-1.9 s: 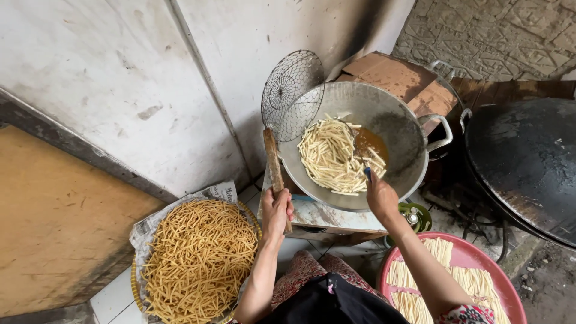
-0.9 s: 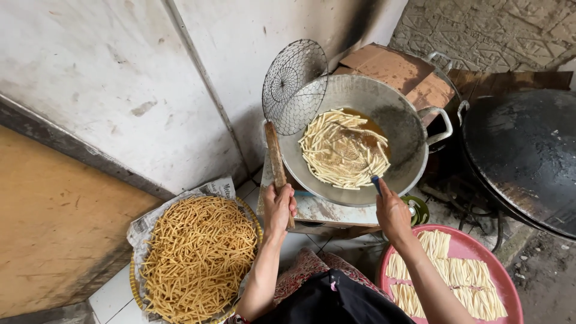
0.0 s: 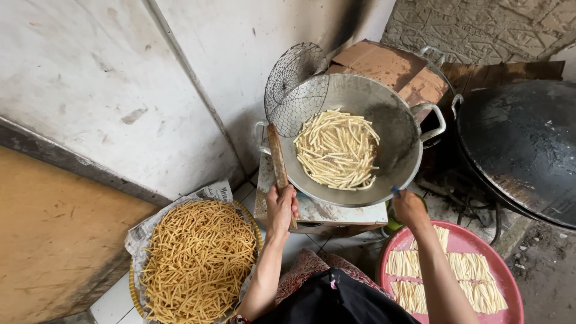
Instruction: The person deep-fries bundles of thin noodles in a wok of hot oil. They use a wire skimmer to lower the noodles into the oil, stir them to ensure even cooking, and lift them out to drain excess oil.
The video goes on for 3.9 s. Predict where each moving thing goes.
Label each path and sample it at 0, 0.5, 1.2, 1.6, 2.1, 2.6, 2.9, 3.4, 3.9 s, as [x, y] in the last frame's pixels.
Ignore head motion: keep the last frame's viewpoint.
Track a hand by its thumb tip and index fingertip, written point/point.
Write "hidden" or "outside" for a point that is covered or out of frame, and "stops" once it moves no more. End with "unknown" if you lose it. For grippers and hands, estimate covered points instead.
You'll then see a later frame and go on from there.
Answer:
large wire skimmer with wooden handle: [288, 112] [277, 112] [278, 109] [277, 109] [284, 109] [282, 107] [275, 107] [287, 113] [289, 116]
small wire skimmer with blue handle: [376, 173] [348, 158] [342, 172] [344, 176] [365, 165] [345, 148] [340, 166] [366, 184] [378, 170]
batch of pale noodle sticks: [337, 149] [325, 146] [326, 147] [331, 150] [340, 148] stops
right hand: [393, 204]/[396, 201] [357, 199]/[361, 183] [362, 223]/[363, 202] [371, 222]/[364, 200] [391, 212]/[386, 191] [366, 195]/[357, 170] [365, 205]/[358, 185] [407, 219]/[395, 201] [408, 210]/[398, 191]

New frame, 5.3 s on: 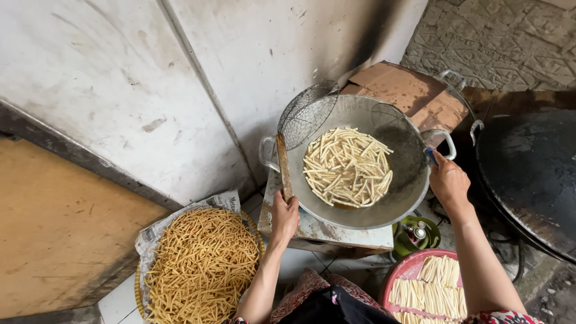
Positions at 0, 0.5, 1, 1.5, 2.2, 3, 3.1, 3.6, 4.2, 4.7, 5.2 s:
large wire skimmer with wooden handle: [297, 127] [299, 127] [295, 126] [297, 129] [308, 132] [303, 133] [301, 134] [288, 131] [288, 128] stops
small wire skimmer with blue handle: [409, 133] [387, 153] [359, 160] [356, 182] [364, 185] [364, 170] [371, 158] [355, 152] [375, 146] [370, 144] [358, 147]
left hand: [295, 199]/[292, 196] [297, 199]/[292, 196] [295, 197]/[290, 193] [297, 201]/[290, 196] [306, 206]/[306, 206] [307, 213]/[304, 210] [305, 214]/[303, 213] [291, 209]/[291, 208] [286, 206]/[285, 205] [283, 201]/[283, 201] [281, 201]/[279, 195]
right hand: [433, 166]/[435, 151] [416, 174]/[408, 165] [381, 182]/[377, 172] [384, 231]/[379, 211] [395, 232]/[388, 210] [386, 211]/[376, 189] [392, 203]/[385, 182] [384, 191]/[373, 170] [398, 184]/[391, 162] [391, 179]/[390, 161] [383, 174]/[382, 163]

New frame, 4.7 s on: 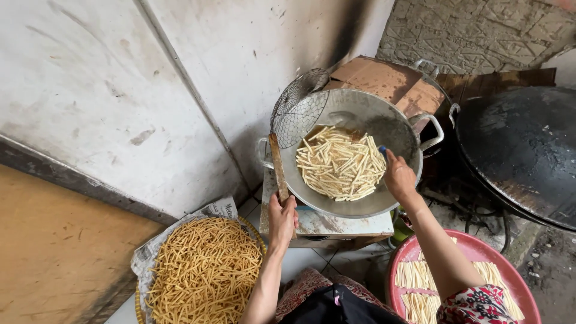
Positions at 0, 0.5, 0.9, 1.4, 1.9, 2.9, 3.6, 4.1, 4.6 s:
small wire skimmer with blue handle: [365, 136] [354, 139] [355, 162] [355, 167] [349, 164] [341, 161] [376, 179] [381, 172] [381, 173]
right hand: [390, 167]/[386, 150] [381, 163]/[379, 152] [398, 191]/[386, 174] [377, 205]/[374, 187] [373, 202]/[369, 185] [360, 186]/[358, 180] [411, 208]/[408, 199] [408, 215]/[404, 195] [408, 217]/[405, 194]

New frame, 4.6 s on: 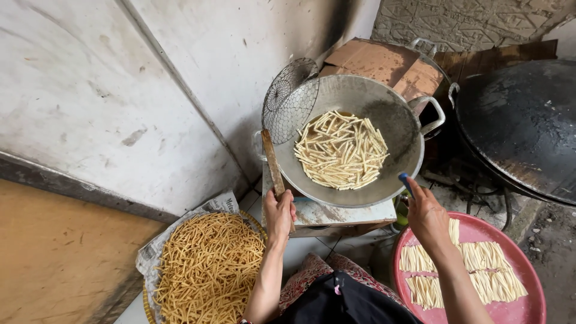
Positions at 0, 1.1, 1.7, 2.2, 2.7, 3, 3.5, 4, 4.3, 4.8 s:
small wire skimmer with blue handle: [383, 159] [386, 145] [368, 128] [388, 130] [371, 162] [350, 147] [343, 163] [340, 178] [365, 176] [382, 156]
batch of pale noodle sticks: [340, 150] [341, 150] [336, 151] [340, 151] [332, 152] [324, 150] [326, 157] [330, 154] [341, 152] [336, 148]
left hand: [289, 192]/[289, 196] [290, 189]/[291, 193] [291, 188]/[279, 180] [291, 186]/[280, 175] [295, 188]/[281, 176] [291, 187]/[275, 174] [286, 185]/[269, 174] [286, 184]/[270, 173] [287, 185]/[271, 173] [293, 188]/[279, 175]
right hand: [412, 203]/[408, 180] [406, 183]/[405, 164] [386, 170]/[381, 145] [403, 163]/[403, 144] [392, 174]/[388, 175] [361, 172]/[361, 165] [362, 210]/[360, 190] [364, 225]/[361, 203] [390, 220]/[383, 196] [410, 200]/[407, 177]

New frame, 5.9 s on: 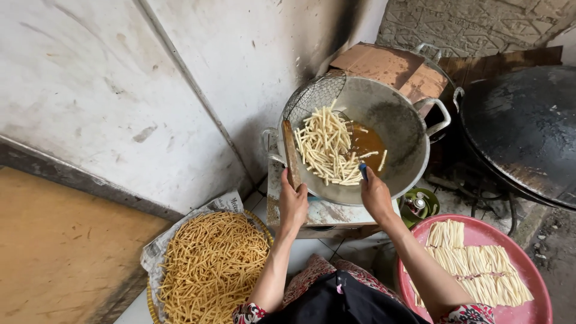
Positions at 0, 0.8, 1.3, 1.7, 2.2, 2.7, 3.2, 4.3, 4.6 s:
large wire skimmer with wooden handle: [303, 112] [300, 110] [310, 107] [324, 107] [321, 110] [311, 103] [305, 103] stops
small wire skimmer with blue handle: [350, 147] [347, 167] [348, 173] [373, 138] [374, 144] [344, 151] [365, 138] [373, 120] [365, 129]
batch of pale noodle sticks: [328, 147] [333, 153] [344, 151] [344, 150] [347, 149] [347, 150] [349, 147] [347, 149] [347, 152]
left hand: [303, 187]/[287, 172] [297, 189]/[283, 175] [304, 189]/[288, 174] [316, 196]/[298, 176] [313, 200]/[298, 177] [306, 195]/[288, 174] [303, 191]/[285, 173] stops
right hand: [361, 182]/[364, 169] [369, 223]/[367, 200] [372, 217]/[369, 196] [393, 191]/[389, 165] [397, 189]/[392, 166] [368, 189]/[364, 172] [388, 179]/[381, 159] [398, 153]/[387, 133] [401, 159]/[387, 145]

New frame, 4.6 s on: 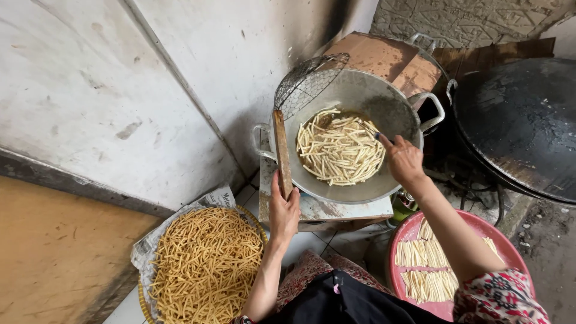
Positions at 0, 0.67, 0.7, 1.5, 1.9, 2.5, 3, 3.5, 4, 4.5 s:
large wire skimmer with wooden handle: [298, 97] [297, 97] [295, 97] [292, 97] [287, 98] [290, 98] [290, 98] [293, 97] [291, 98] [284, 99]
small wire skimmer with blue handle: [359, 124] [369, 153] [367, 152] [366, 170] [368, 149] [363, 175] [376, 150] [387, 157] [376, 142] [356, 137]
right hand: [395, 155]/[381, 140] [407, 185]/[398, 169] [406, 185]/[397, 169] [407, 198]/[397, 182] [405, 184]/[398, 166] [404, 201]/[398, 188] [404, 188]/[401, 170] [411, 193]/[409, 179] [396, 180]/[392, 161] [395, 170]/[378, 156]

